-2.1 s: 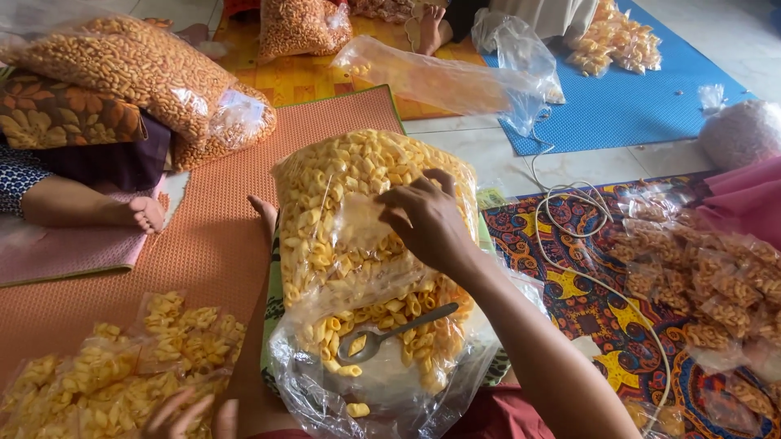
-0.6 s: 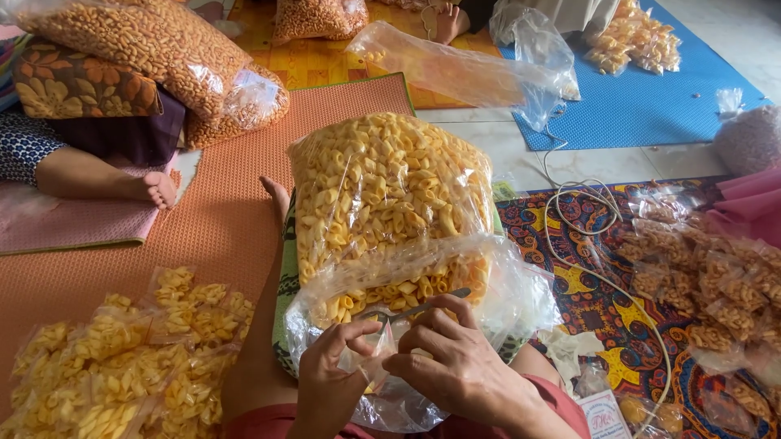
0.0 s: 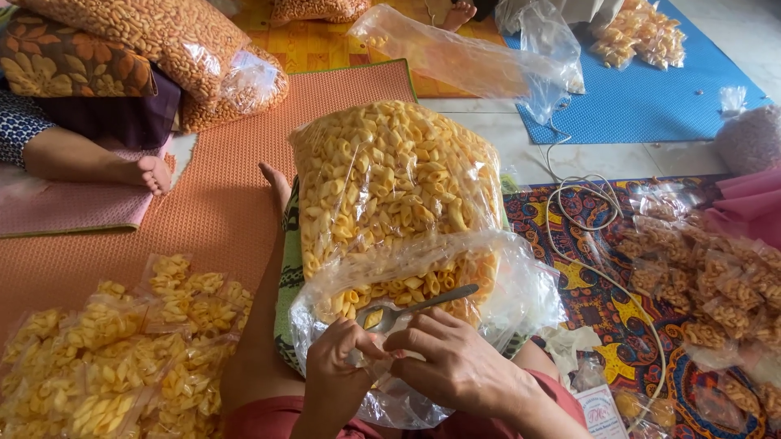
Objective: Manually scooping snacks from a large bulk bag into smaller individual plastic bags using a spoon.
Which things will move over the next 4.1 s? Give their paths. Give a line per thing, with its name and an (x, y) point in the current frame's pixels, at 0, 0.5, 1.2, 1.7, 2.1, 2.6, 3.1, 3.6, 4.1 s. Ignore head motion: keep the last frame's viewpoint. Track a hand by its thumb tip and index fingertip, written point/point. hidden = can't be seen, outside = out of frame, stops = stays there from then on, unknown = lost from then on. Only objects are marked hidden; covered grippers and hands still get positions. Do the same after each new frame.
metal spoon: (415, 306) (415, 306) (415, 306) (418, 302) (425, 310) (434, 323) (431, 349) (484, 355) (434, 324)
small clear zip bag: (376, 360) (369, 358) (380, 350) (357, 344) (344, 333) (330, 325) (327, 323) (360, 318) (347, 326)
left hand: (400, 359)/(372, 366) (390, 357)/(378, 349) (401, 408)/(428, 317) (387, 374)/(385, 324) (377, 359)/(369, 307) (353, 336)/(350, 300) (367, 339)/(342, 292) (397, 332)/(377, 285) (381, 329)/(368, 289)
right hand: (399, 371)/(398, 364) (393, 362)/(370, 336) (409, 366)/(385, 368) (469, 291)/(461, 272) (466, 303)/(469, 296) (487, 323)/(480, 310) (489, 338)/(485, 336) (535, 368)/(538, 359) (470, 333)/(471, 323)

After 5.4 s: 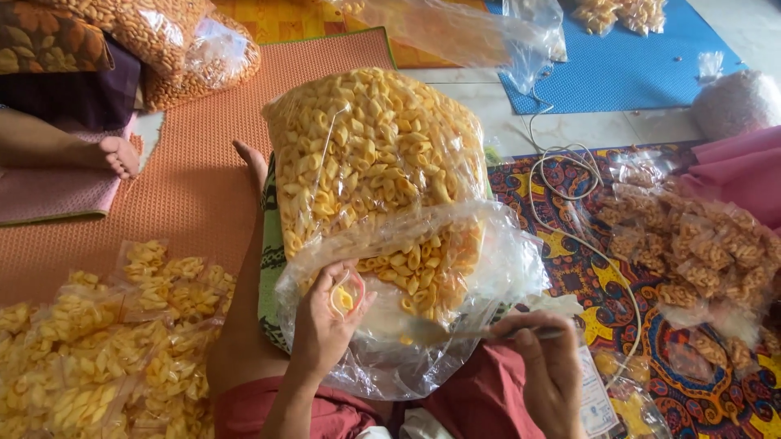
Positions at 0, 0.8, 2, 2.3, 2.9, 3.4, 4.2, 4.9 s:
metal spoon: (473, 333) (468, 335) (437, 306) (411, 307) (420, 275) (447, 291) (449, 306) (469, 289)
small clear zip bag: (345, 298) (344, 299) (378, 301) (384, 314) (344, 289) (340, 287) (343, 299) (354, 302)
left hand: (372, 300)/(357, 266) (373, 302)/(359, 268) (393, 311)/(383, 266) (411, 322)/(392, 266) (365, 292)/(349, 257) (362, 292)/(349, 258) (368, 308)/(350, 267) (365, 315)/(360, 270)
right hand: (522, 338)/(525, 321) (517, 328)/(512, 323) (467, 315)/(463, 291) (426, 324)/(416, 302) (418, 288)/(418, 262) (454, 253)/(450, 223) (491, 296)/(486, 287) (534, 295)/(532, 277)

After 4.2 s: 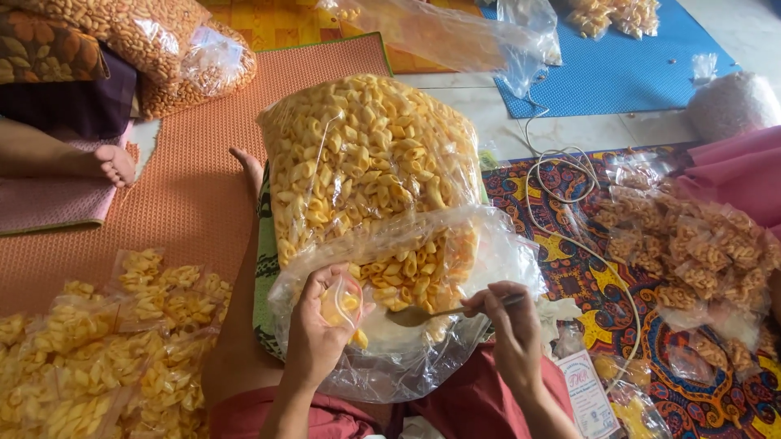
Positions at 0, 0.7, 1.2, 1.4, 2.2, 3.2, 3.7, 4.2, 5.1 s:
metal spoon: (449, 311) (469, 293) (390, 302) (381, 291) (405, 320) (471, 295) (398, 310) (411, 301) (411, 299)
small clear zip bag: (342, 305) (353, 308) (368, 309) (351, 300) (332, 299) (363, 304) (369, 310) (344, 301) (319, 304)
left hand: (368, 313)/(348, 272) (365, 320)/(359, 275) (404, 321)/(376, 266) (381, 306)/(365, 271) (360, 303)/(334, 272) (389, 320)/(368, 268) (400, 318)/(381, 272) (365, 305)/(356, 268) (346, 312)/(331, 266)
right hand: (491, 300)/(486, 292) (533, 300)/(531, 281) (399, 307)/(390, 287) (395, 307)/(380, 295) (437, 318)/(436, 296) (524, 294)/(530, 266) (408, 313)/(400, 280) (441, 323)/(426, 302) (455, 290)/(453, 272)

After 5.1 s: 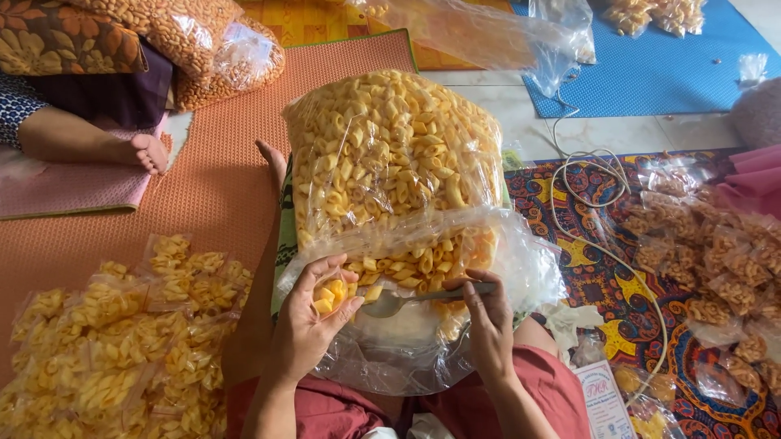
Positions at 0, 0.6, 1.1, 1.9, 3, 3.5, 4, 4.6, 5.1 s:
metal spoon: (425, 296) (407, 304) (474, 286) hidden (442, 311) (405, 294) stops
small clear zip bag: (333, 296) (332, 299) (356, 299) (375, 307) (387, 317) (396, 321) (394, 321) (388, 328) (404, 294)
left hand: (359, 306)/(346, 259) (358, 308)/(345, 261) (381, 312)/(366, 261) (404, 316)/(391, 263) (383, 318)/(382, 293) (397, 325)/(393, 308) (382, 305)/(372, 303) (384, 312)/(365, 308) (405, 335)/(387, 283)
right hand: (469, 289)/(467, 271) (440, 296)/(438, 280) (535, 284)/(538, 262) (417, 319)/(412, 280) (427, 323)/(444, 296) (403, 328)/(406, 299) (421, 320)/(427, 289) (401, 338)/(407, 332) (434, 297)/(437, 293)

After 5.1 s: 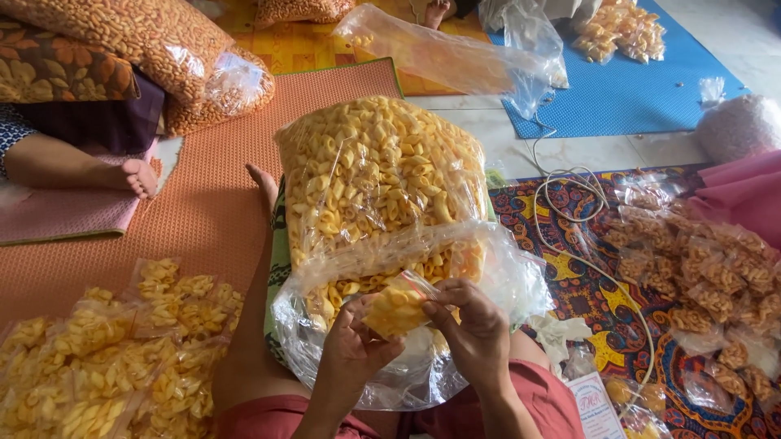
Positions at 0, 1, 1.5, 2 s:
small clear zip bag: (397, 309) (396, 334) (397, 340) (399, 345)
left hand: (399, 350)/(380, 299) (394, 343)/(393, 331) (380, 345)/(380, 343) (399, 361)/(394, 358)
right hand: (426, 310)/(429, 306) (419, 330)/(420, 331) (412, 340)/(422, 340) (406, 358)/(413, 349)

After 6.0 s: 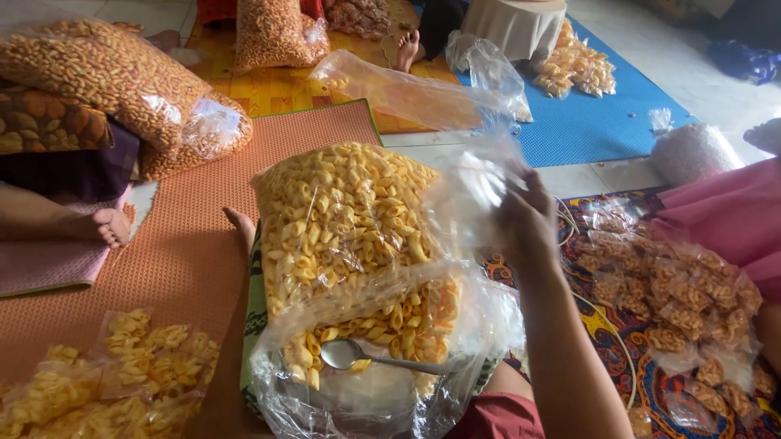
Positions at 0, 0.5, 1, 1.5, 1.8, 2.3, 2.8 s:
stack of empty clear zip bags: (470, 193) (352, 231) stops
small clear zip bag: hidden hidden (347, 249) (361, 375) (369, 357) (366, 367) (368, 379)
right hand: (508, 194)/(511, 169) (396, 211)/(393, 202) (373, 231)/(383, 235) (393, 366)/(402, 339) (390, 380)/(404, 345) (385, 378)/(385, 373) (384, 396)/(393, 396)

